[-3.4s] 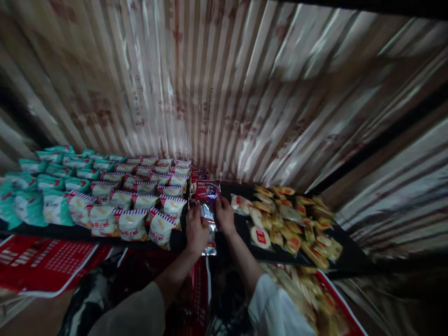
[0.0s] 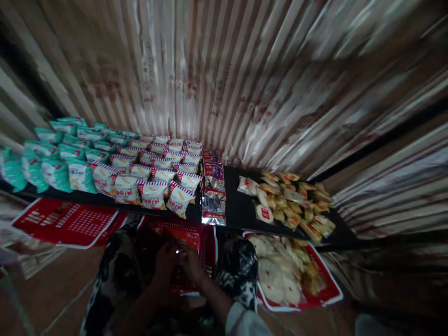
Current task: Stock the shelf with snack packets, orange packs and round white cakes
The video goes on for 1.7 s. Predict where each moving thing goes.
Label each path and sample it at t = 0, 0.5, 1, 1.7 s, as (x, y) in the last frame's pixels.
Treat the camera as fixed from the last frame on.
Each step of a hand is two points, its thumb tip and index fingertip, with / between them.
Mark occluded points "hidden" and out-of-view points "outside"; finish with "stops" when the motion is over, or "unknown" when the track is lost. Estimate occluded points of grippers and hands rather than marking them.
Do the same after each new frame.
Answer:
red and silver snack packet: (175, 245) (205, 249) (226, 220) (217, 195)
left hand: (179, 246)/(177, 248) (204, 248)/(203, 249) (216, 241)/(214, 222) (213, 212)/(214, 200)

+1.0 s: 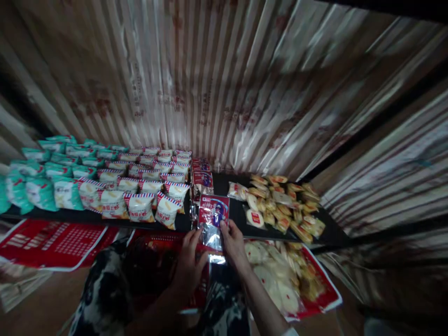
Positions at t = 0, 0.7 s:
red and silver snack packet: (213, 227) (206, 203)
left hand: (203, 250)/(202, 230) (202, 220)/(203, 208)
right hand: (222, 219)/(218, 222) (215, 197)/(212, 195)

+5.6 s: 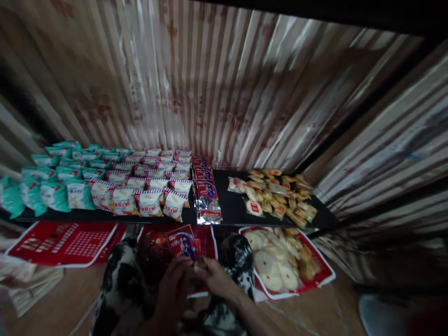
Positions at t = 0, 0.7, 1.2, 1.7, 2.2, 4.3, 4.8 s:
red and silver snack packet: (186, 249) (231, 229) (225, 205) (210, 200) stops
left hand: (185, 272)/(192, 264) (220, 246)/(220, 227) (218, 218)/(218, 203) (204, 208)/(205, 196) (206, 209)/(208, 199) unknown
right hand: (193, 268)/(194, 273) (235, 233)/(231, 230) (232, 207)/(230, 204) (217, 200)/(216, 196) (216, 201)/(216, 195) (182, 267)/(176, 265) unknown

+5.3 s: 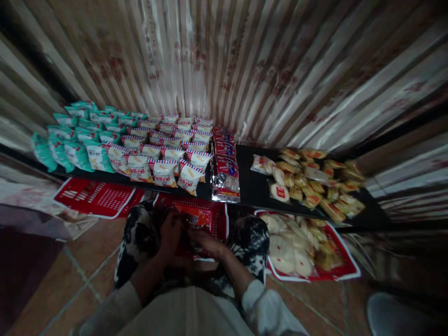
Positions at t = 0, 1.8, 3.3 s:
red and silver snack packet: (189, 234) (247, 129) (230, 131)
left hand: (179, 219)/(182, 215) (242, 158)/(240, 147) (235, 146)/(233, 145)
right hand: (189, 231)/(190, 237) (242, 140)/(243, 136) (230, 136)/(231, 138)

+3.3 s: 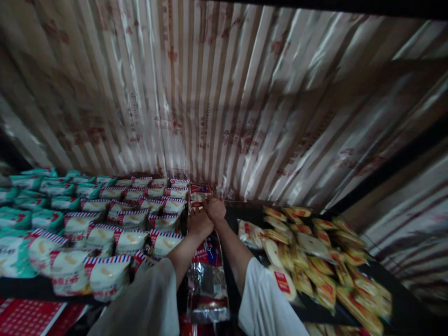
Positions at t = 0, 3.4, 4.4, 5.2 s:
red and silver snack packet: (200, 200) (193, 235) hidden hidden
red and silver snack packet: hidden outside (209, 208) (201, 203)
left hand: (209, 215)/(207, 212) outside (205, 236)/(203, 221) (205, 231)/(204, 218)
right hand: (204, 199)/(206, 200) outside unknown

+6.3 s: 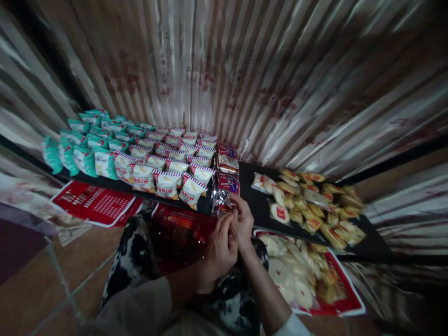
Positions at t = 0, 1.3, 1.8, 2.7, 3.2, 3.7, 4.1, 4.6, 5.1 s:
red and silver snack packet: hidden (186, 247) (199, 241) (237, 225) (245, 184) (235, 165) (233, 164) stops
left hand: (229, 239)/(234, 216) (181, 245)/(180, 250) unknown
right hand: (235, 208)/(229, 198) (189, 267)/(180, 259) unknown

